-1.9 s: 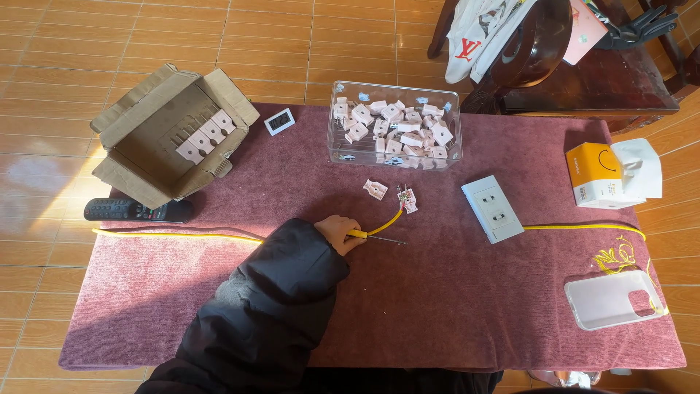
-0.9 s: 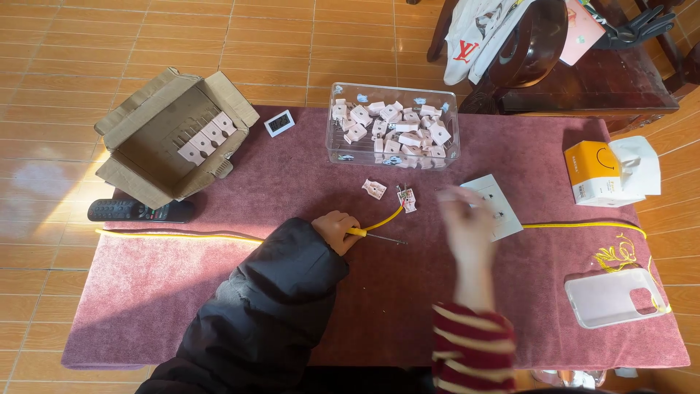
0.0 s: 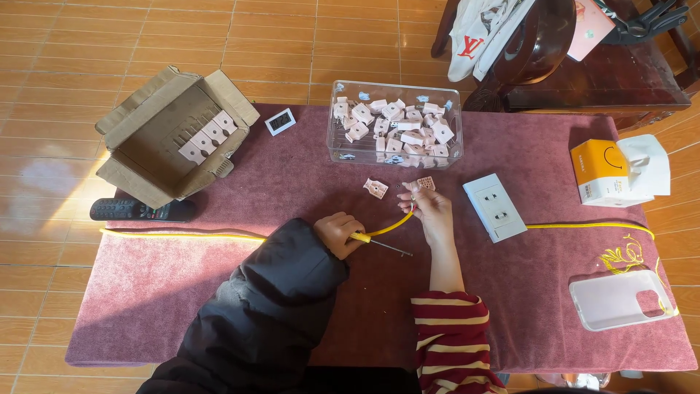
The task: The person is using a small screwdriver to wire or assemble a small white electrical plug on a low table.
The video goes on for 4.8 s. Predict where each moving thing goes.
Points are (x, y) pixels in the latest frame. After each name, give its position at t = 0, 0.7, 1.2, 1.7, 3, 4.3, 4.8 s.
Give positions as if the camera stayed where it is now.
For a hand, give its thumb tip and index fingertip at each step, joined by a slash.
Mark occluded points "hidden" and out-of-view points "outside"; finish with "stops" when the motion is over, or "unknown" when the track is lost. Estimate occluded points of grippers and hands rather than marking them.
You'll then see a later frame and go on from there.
yellow-handled screwdriver: (372, 241) (366, 214) (364, 214) (364, 212) (363, 215) (358, 212) (370, 242)
left hand: (369, 237)/(363, 231) (358, 218)/(366, 213) (358, 216)/(368, 214) (357, 214)/(361, 208) (358, 220)/(362, 210) (355, 213)/(356, 203) (368, 246)/(360, 233)
right hand: (418, 184)/(409, 185) (409, 198)/(408, 196) (407, 196)/(408, 194) (404, 198)/(406, 194) (410, 194)/(412, 188) (405, 201)/(407, 197) (412, 193)/(410, 193)

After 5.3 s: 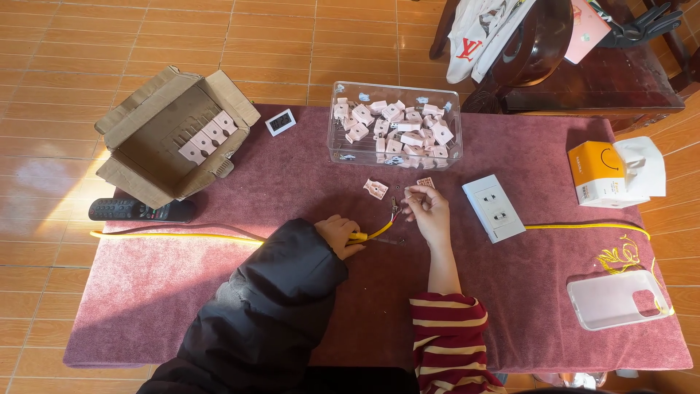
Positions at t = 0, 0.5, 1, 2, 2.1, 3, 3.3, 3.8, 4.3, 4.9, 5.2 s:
yellow-handled screwdriver: (367, 238) (353, 211) (328, 200) (369, 222) (365, 219) (365, 214) (364, 214) (358, 208) (350, 205) (356, 212) (359, 214)
loose yellow cable: (246, 240) (237, 232) (226, 221) stops
pale pink plug casing half: (425, 183) (425, 183) (425, 183) (425, 183) (425, 183) (417, 189) (414, 190) (412, 184) (387, 207) (377, 220) (376, 222)
metal plug prong: (394, 206) (393, 200) (391, 202) (372, 224) (370, 222) stops
left hand: (366, 242)/(356, 231) (342, 212)/(336, 208) (327, 205)/(322, 196) (364, 223)/(368, 217) (362, 220)/(365, 215) (359, 216)/(362, 212) (360, 215)/(362, 212) (362, 218)/(358, 218) (356, 214)/(355, 211) (361, 215)/(357, 216) (362, 217)/(360, 217)
right hand: (407, 192)/(410, 189) (392, 208)/(402, 202) (393, 212)/(396, 208) (374, 225)/(373, 219) (373, 222)/(373, 213) (413, 200)/(425, 186) (414, 200)/(419, 194) (410, 194)/(410, 183) (383, 205)/(380, 207) (367, 225)/(376, 235) (368, 219)/(380, 235)

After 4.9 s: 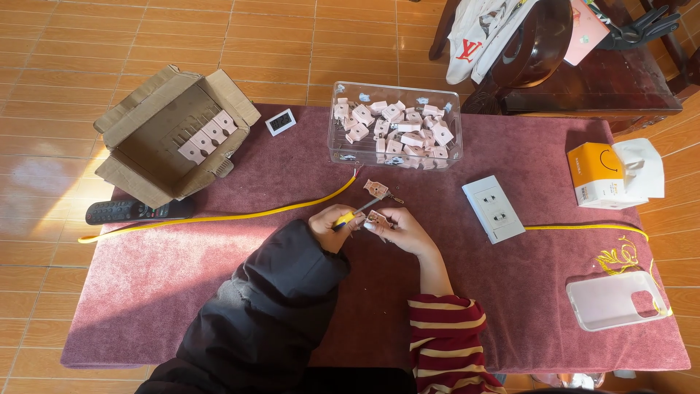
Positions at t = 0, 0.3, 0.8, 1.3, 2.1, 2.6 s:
yellow-handled screwdriver: (358, 212) (360, 215) (353, 210) (354, 210) (367, 230) (363, 224)

